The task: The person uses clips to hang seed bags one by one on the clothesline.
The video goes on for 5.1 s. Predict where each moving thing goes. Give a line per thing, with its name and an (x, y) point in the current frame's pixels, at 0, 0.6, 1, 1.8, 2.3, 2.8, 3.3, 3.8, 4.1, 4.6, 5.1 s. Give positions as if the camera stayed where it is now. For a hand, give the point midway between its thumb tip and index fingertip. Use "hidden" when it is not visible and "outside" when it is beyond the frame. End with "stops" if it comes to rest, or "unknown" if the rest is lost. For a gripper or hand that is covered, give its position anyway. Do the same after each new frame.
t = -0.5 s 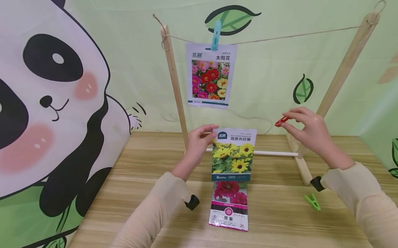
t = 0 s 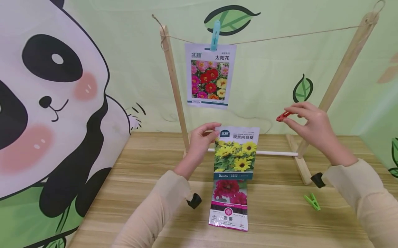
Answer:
yellow sunflower seed bag: (236, 154) (237, 152) (238, 150) (241, 147) (244, 142) (244, 139) (244, 136) (245, 133) (246, 132) (247, 128) (248, 125)
red clip: (284, 116) (283, 114) (283, 111) (284, 106) (283, 103) (284, 100) (283, 95) (281, 91) (278, 89) (277, 86) (278, 80)
left hand: (216, 128) (217, 126) (219, 123) (222, 121) (223, 116) (224, 113) (225, 111) (225, 108) (225, 107) (226, 103) (227, 100)
right hand: (275, 116) (275, 114) (276, 111) (279, 106) (278, 102) (278, 100) (278, 95) (275, 92) (273, 90) (271, 88) (271, 81)

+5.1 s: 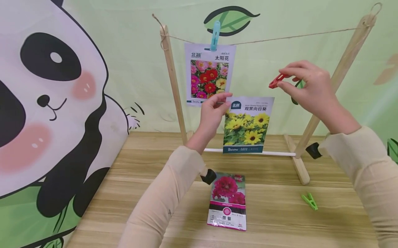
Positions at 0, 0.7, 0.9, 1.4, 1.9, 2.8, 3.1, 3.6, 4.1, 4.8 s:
yellow sunflower seed bag: (247, 125) (247, 121) (248, 121) (248, 119) (248, 116) (251, 111) (253, 109) (254, 106) (256, 101) (257, 98)
red clip: (277, 81) (275, 77) (275, 76) (273, 73) (272, 70) (272, 65) (273, 64) (275, 60) (277, 56) (278, 53)
left hand: (227, 100) (227, 97) (227, 96) (227, 94) (228, 91) (230, 87) (231, 85) (234, 82) (235, 77) (235, 75)
right hand: (270, 82) (270, 77) (269, 77) (268, 74) (267, 71) (267, 65) (268, 63) (269, 60) (271, 55) (272, 53)

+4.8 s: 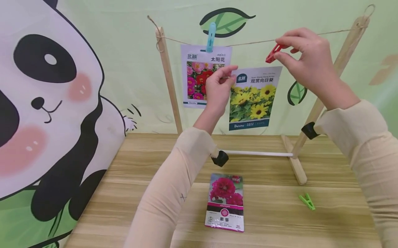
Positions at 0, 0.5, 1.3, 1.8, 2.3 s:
yellow sunflower seed bag: (254, 99) (253, 95) (254, 91) (255, 88) (256, 86)
red clip: (274, 54) (274, 53) (275, 49) (276, 47) (276, 43)
left hand: (231, 76) (230, 72) (231, 68) (234, 65) (235, 62)
right hand: (267, 54) (267, 54) (268, 50) (270, 46) (270, 43)

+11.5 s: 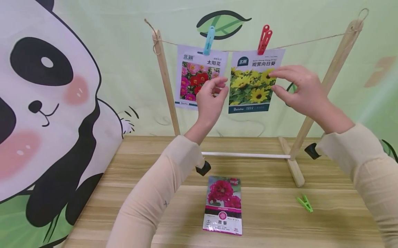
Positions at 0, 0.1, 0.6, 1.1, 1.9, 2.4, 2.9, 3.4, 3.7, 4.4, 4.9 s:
left hand: (223, 86) (223, 87) (222, 94) (221, 100) (220, 108) (219, 112) (219, 118) (218, 121) (217, 125) (214, 131) (213, 137)
right hand: (263, 85) (263, 87) (262, 98) (263, 104) (265, 113) (265, 117) (266, 122) (267, 127) (267, 131) (268, 137) (269, 143)

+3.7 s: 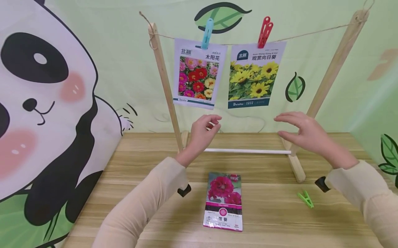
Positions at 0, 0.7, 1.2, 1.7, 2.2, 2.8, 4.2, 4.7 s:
left hand: (217, 122) (214, 128) (212, 134) (212, 139) (213, 145) (213, 151) (212, 165) (211, 166)
right hand: (268, 127) (268, 134) (270, 139) (271, 144) (273, 147) (274, 153) (279, 164) (280, 167)

